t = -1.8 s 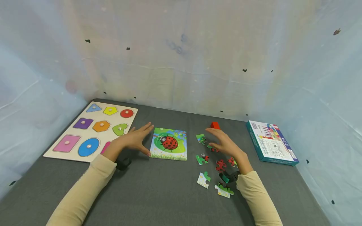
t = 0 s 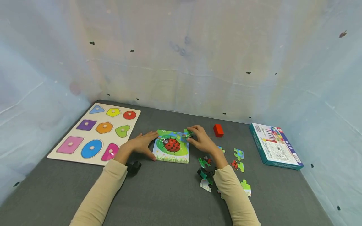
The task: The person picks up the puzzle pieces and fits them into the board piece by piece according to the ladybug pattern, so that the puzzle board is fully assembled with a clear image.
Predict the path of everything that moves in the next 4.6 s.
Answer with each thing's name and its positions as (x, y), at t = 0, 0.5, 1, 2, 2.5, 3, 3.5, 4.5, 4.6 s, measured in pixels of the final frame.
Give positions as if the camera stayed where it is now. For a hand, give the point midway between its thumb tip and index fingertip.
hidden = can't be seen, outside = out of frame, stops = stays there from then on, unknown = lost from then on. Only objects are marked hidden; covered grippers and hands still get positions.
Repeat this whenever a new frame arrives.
green corner puzzle piece: (188, 134) (171, 134) (163, 135) stops
blue and green edge puzzle piece: (221, 151) (221, 151) (221, 151) (221, 151) (221, 151) (221, 151) (221, 151) (217, 149) (214, 148)
left hand: (155, 147) (155, 147) (155, 147) (163, 148) stops
right hand: (185, 135) (169, 136) (160, 137) (160, 138) (162, 138) (192, 141) (213, 147) (211, 150) (208, 148)

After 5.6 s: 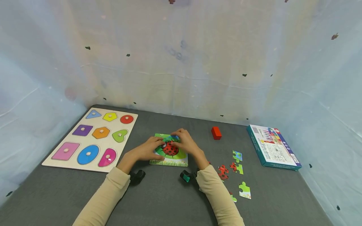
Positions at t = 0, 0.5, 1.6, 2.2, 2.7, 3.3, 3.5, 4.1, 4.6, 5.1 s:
left hand: (162, 152) (165, 150) (168, 154) stops
right hand: (168, 140) (165, 141) (168, 148) (169, 147) (191, 144) (226, 150) (230, 152) (235, 154) (236, 155) (234, 153)

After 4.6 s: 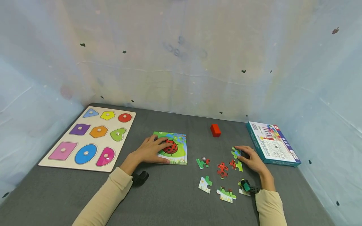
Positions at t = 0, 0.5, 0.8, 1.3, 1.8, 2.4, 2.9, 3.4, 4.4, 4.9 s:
blue corner puzzle piece: (236, 153) (235, 151) (221, 146) (188, 140) (179, 140) stops
left hand: (168, 154) (168, 153) (168, 153) (168, 154) (168, 153) (168, 153) (173, 151) (170, 152) (155, 152) (154, 152)
right hand: (235, 153) (233, 150) (219, 146) (186, 140) (178, 141) (176, 140) (176, 141) (176, 150) (176, 151) (179, 147)

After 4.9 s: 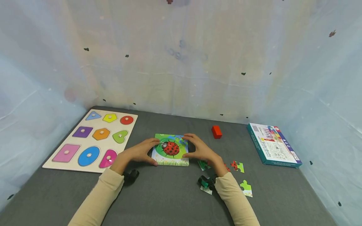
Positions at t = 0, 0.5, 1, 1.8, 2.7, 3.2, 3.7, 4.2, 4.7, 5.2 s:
ladybug head puzzle piece: (204, 165) (204, 165) (204, 164) (182, 151) (160, 149) stops
right hand: (181, 148) (201, 159) (203, 165) (180, 154) (158, 149) (158, 150) (161, 149) unknown

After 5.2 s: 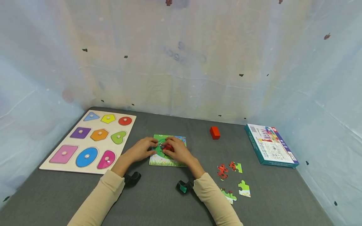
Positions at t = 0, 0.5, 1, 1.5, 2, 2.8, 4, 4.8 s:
red spotted center puzzle piece: (222, 171) (222, 171) (222, 171) (222, 171) (222, 171) (223, 171) (207, 157) (170, 149)
right hand: (160, 150) (160, 148) (161, 147) (193, 146) (216, 155) (221, 167) (203, 158) (170, 151)

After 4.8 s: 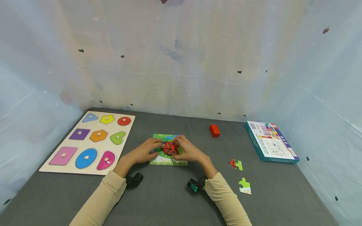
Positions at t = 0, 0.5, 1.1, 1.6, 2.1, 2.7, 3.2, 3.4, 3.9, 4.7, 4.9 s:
red and lime edge puzzle piece: (236, 164) (236, 164) (236, 164) (236, 164) (236, 164) (236, 164) (236, 164) (236, 164) (236, 163) (199, 147) (190, 145)
right hand: (170, 151) (168, 151) (166, 149) (165, 149) (173, 149) (208, 151) (232, 159) (234, 164) (233, 165) (195, 149) (186, 147)

